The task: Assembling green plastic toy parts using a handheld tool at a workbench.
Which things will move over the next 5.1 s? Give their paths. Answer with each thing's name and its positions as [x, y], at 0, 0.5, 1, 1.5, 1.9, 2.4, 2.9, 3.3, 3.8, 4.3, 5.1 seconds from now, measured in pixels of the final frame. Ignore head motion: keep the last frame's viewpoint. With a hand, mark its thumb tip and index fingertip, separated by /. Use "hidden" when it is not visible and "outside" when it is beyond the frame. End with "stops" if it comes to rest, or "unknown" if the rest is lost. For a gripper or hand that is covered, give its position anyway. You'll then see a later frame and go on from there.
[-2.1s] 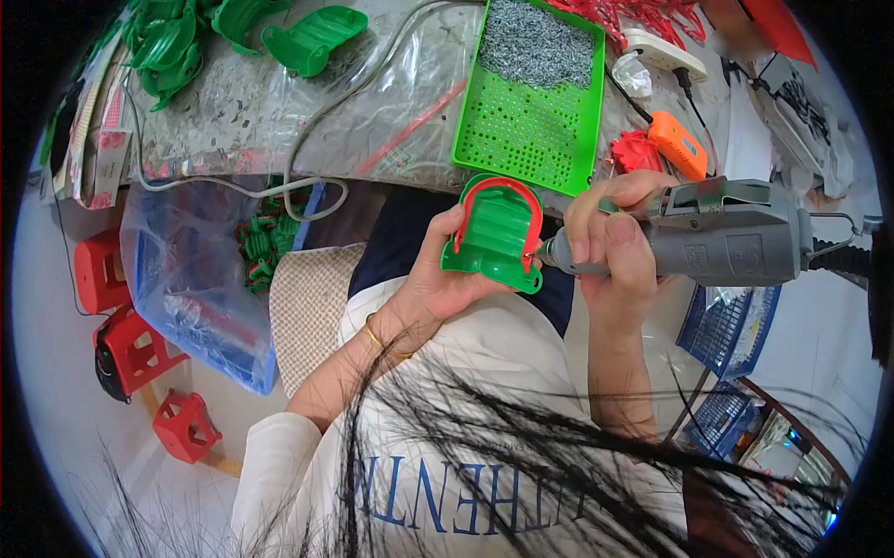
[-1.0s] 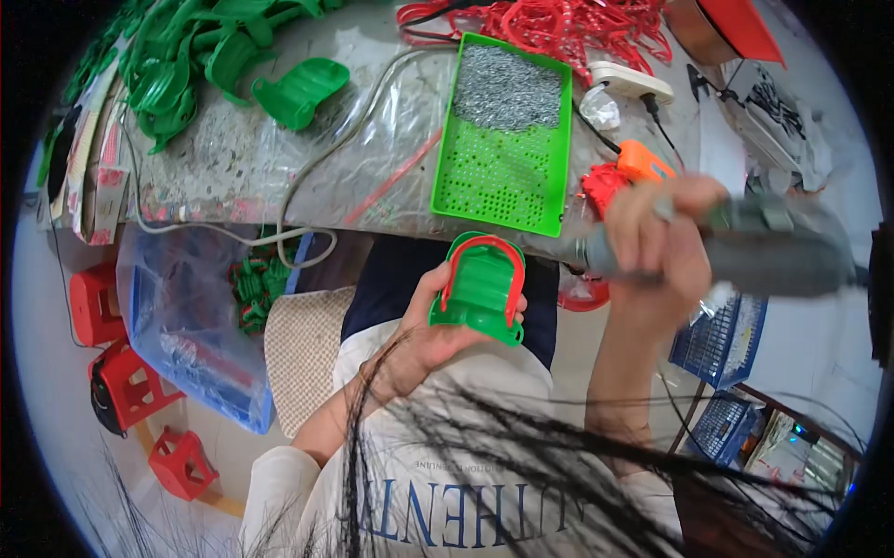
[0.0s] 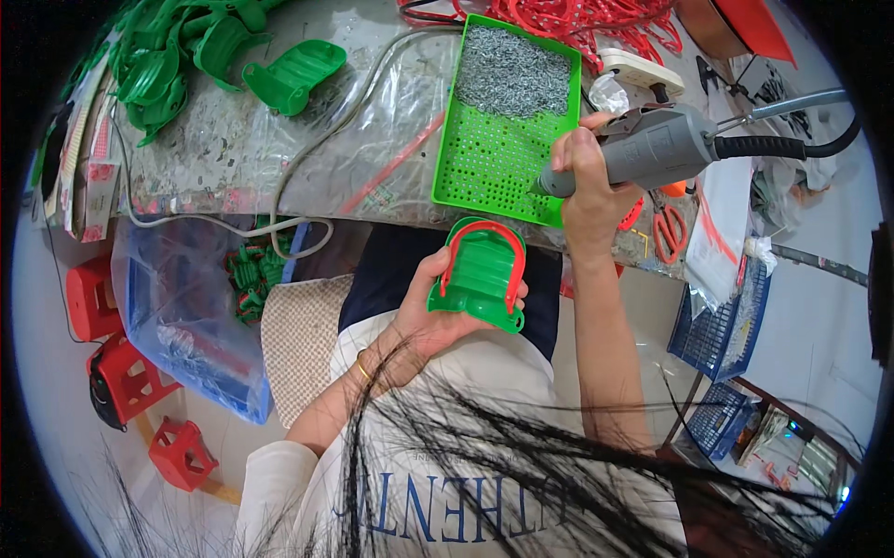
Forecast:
grey electric screwdriver: [643, 151] [688, 254] [567, 266] [532, 271] [497, 310] [476, 291] hidden [787, 51] outside outside outside
green toy jaw with red teeth: [481, 276] [491, 276] [484, 277] [483, 276] [480, 280] [473, 276] [413, 273] [239, 281] hidden hidden hidden
green plastic toy jaw: [295, 75] [295, 75] [295, 75] [295, 75] [295, 75] [295, 75] [295, 75] [295, 75] [295, 75] [301, 92] [492, 202]
left hand: [440, 241]/[508, 251] [456, 238]/[514, 237] [450, 237]/[503, 234] [449, 234]/[505, 232] [447, 239]/[496, 234] [443, 239]/[490, 231] [387, 249]/[428, 232] [224, 275]/[236, 267] [271, 76]/[255, 33] [271, 102]/[269, 99] [445, 182]/[494, 177]
right hand: [574, 132]/[585, 122] [583, 194]/[581, 158] [505, 218]/[517, 185] [501, 225]/[511, 191] [505, 237]/[515, 194] [484, 246]/[500, 202] [583, 242]/[605, 160] [704, 59]/[693, 25] [674, 33]/[663, 11] [590, 10]/[604, 18] [614, 198]/[627, 154]

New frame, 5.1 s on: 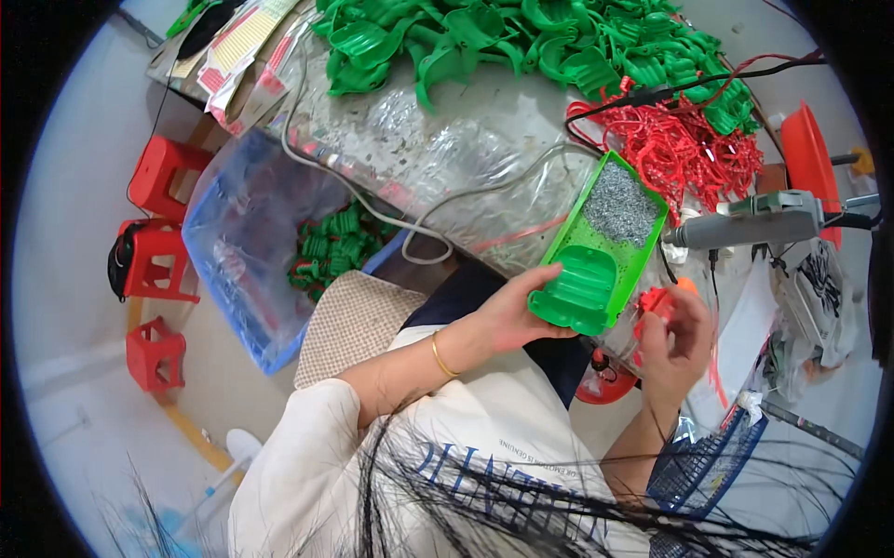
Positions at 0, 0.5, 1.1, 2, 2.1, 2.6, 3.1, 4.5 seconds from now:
grey electric screwdriver: [747, 225] [747, 225] [747, 225] [747, 225] [747, 225] [747, 225] [747, 225] [676, 310]
green plastic toy jaw: [576, 290] [572, 302] [590, 296] [584, 303] [583, 304] [578, 304] [552, 333] [545, 339]
red toy teeth strip: [654, 303] [584, 255] [600, 259] [603, 268] [599, 267] [593, 270] [572, 294] [565, 308]
left hand: [555, 265]/[583, 275] [560, 266]/[588, 267] [569, 269]/[590, 267] [576, 303]/[582, 261] [579, 308]/[582, 262] [577, 314]/[581, 257] [539, 308]/[577, 299] [533, 315]/[568, 336]
right hand: [653, 315]/[670, 291] [595, 281]/[598, 248] [620, 289]/[626, 280] [611, 296]/[612, 290] [609, 295]/[610, 290] [602, 299]/[606, 295] [743, 296]/[755, 282] [634, 281]/[646, 274]

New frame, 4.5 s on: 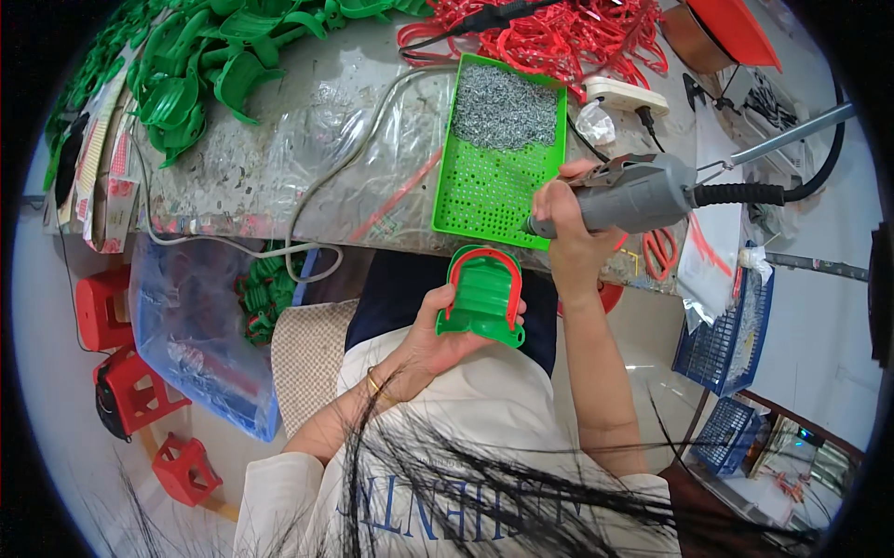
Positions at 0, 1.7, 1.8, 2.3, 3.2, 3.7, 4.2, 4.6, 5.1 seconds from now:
grey electric screwdriver: [622, 198] [631, 241] [641, 261] [637, 198] [677, 221] [657, 280] [679, 307] [725, 262] [699, 220]
green plastic toy jaw: [483, 296] [483, 304] [481, 302] [477, 297] [476, 290] [479, 288] [486, 286] [499, 267] [459, 251]
red toy teeth strip: [487, 252] [487, 255] [485, 254] [481, 249] [477, 242] [479, 239] [489, 232] [500, 206] [460, 194]
right hand: [551, 185]/[564, 170] [538, 212]/[553, 192] [552, 228]/[568, 197] [565, 180]/[577, 166] [598, 195]/[605, 172] [571, 262]/[578, 236] [586, 288]/[600, 257] [607, 251]/[621, 217] [611, 194]/[624, 176]

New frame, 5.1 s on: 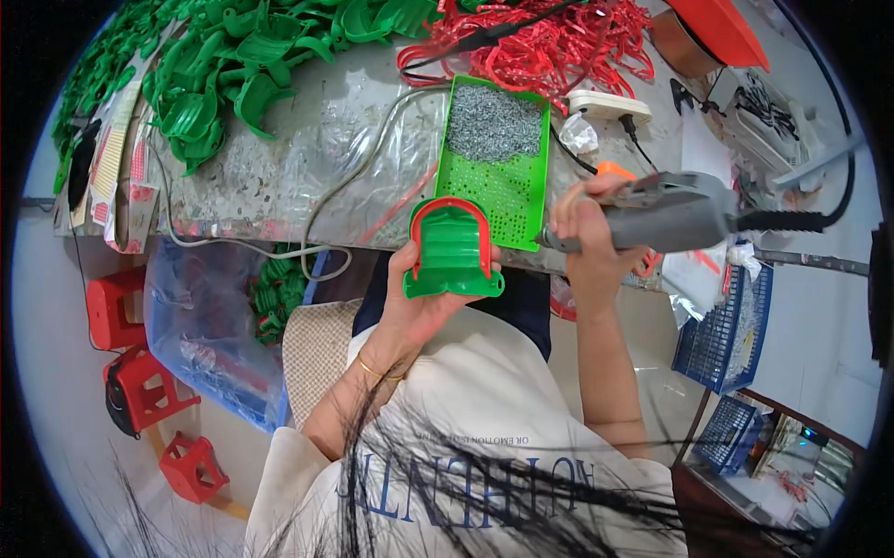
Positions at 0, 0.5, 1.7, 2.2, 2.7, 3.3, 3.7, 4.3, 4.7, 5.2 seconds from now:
grey electric screwdriver: [654, 218] [586, 203] [610, 213] [562, 214] [546, 236] [638, 127] [632, 106] [601, 8] stops
green plastic toy jaw: [451, 251] [451, 250] [465, 257] [461, 263] [459, 263] [269, 312] hidden hidden hidden hidden
red toy teeth strip: [451, 202] [446, 204] [462, 211] [458, 217] [458, 215] [266, 285] hidden hidden hidden hidden
green plastic toy jaw: [256, 100] [256, 100] [256, 100] [256, 100] [256, 100] [256, 100] [256, 100] [243, 130] [385, 272] [409, 254]
left hand: [408, 236]/[475, 225] [406, 240]/[469, 226] [424, 240]/[478, 232] [436, 242]/[478, 231] [437, 246]/[470, 233] [253, 313]/[265, 285] [266, 211]/[266, 190] [222, 140]/[223, 131] [370, 252]/[397, 241] [365, 220]/[427, 215]
right hand: [576, 199]/[587, 183] [531, 196]/[542, 186] [523, 208]/[535, 179] [467, 211]/[483, 188] [452, 240]/[471, 212] [568, 137]/[574, 99] [643, 149]/[605, 89] [552, 88]/[554, 71] [602, 63]/[605, 53] [600, 229]/[591, 210]

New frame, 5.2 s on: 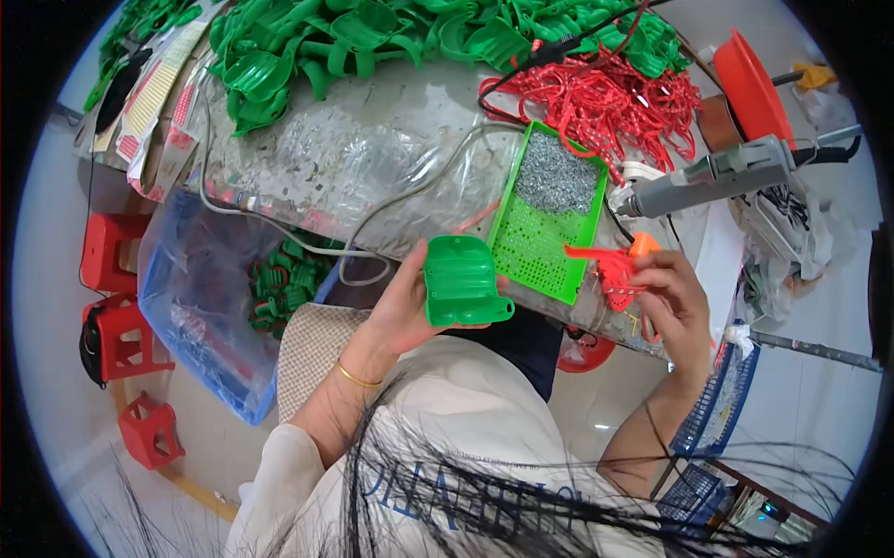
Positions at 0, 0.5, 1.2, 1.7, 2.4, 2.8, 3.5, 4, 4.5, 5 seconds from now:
green plastic toy jaw: [464, 283] [481, 296] [483, 299] [486, 301] [488, 304] [488, 319] [488, 317] stops
red toy teeth strip: [603, 259] [492, 252] [503, 258] [511, 262] [499, 264] [498, 276] stops
left hand: [430, 239]/[488, 250] [446, 247]/[493, 245] [451, 298]/[479, 250] [460, 300]/[484, 253] [485, 319]/[490, 254] [466, 309]/[508, 279] [456, 303]/[504, 271] [445, 287]/[502, 287] [447, 287]/[499, 293] [456, 303]/[498, 275]
right hand: [640, 297]/[638, 279] [538, 280]/[521, 265] [519, 286]/[520, 277] [522, 287]/[523, 283] [522, 294]/[526, 286] [526, 308]/[521, 280] [521, 306]/[525, 279] [513, 315]/[512, 275] [511, 312]/[509, 277] [485, 343]/[496, 322]

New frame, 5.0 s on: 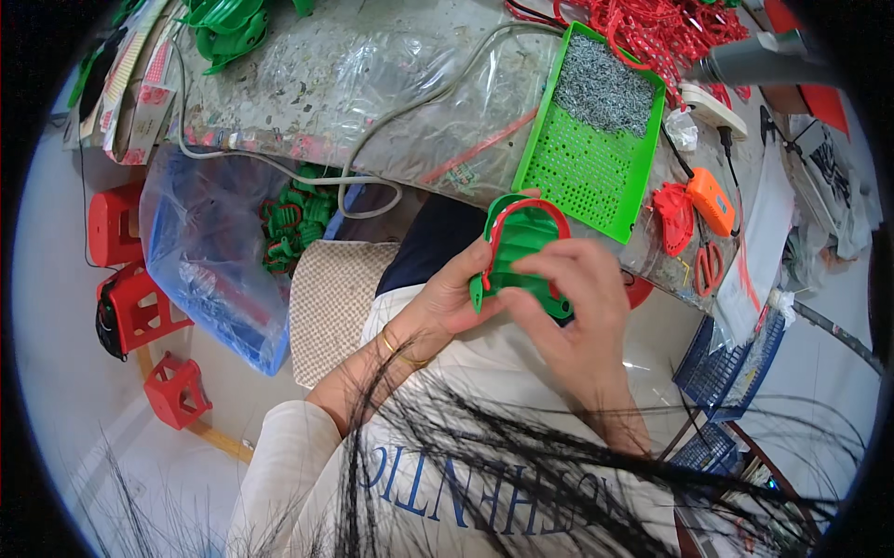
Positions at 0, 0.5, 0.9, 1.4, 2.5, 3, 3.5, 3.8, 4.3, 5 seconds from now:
green plastic toy jaw: [522, 251] [520, 242] [518, 243] [511, 260] [501, 272] [513, 269] [507, 275] [507, 281] [509, 287] [506, 293]
red toy teeth strip: [532, 204] [531, 202] [531, 205] [520, 204] [512, 216] [527, 221] [532, 229] [532, 234] [533, 247] [517, 244]
left hand: [484, 239]/[538, 202] [487, 241]/[527, 197] [481, 250]/[528, 195] [471, 236]/[535, 201] [460, 251]/[529, 207] [500, 295]/[512, 199] [523, 313]/[510, 206] [519, 317]/[509, 210] [520, 331]/[515, 219] [463, 277]/[530, 231]
right hand: [522, 291]/[536, 265] [506, 298]/[508, 286] [502, 302]/[501, 290] [564, 247]/[562, 224] [553, 254]/[549, 227] [559, 285]/[556, 266] [527, 293]/[526, 268] [525, 294]/[521, 270] [516, 298]/[521, 289] [734, 98]/[770, 77]

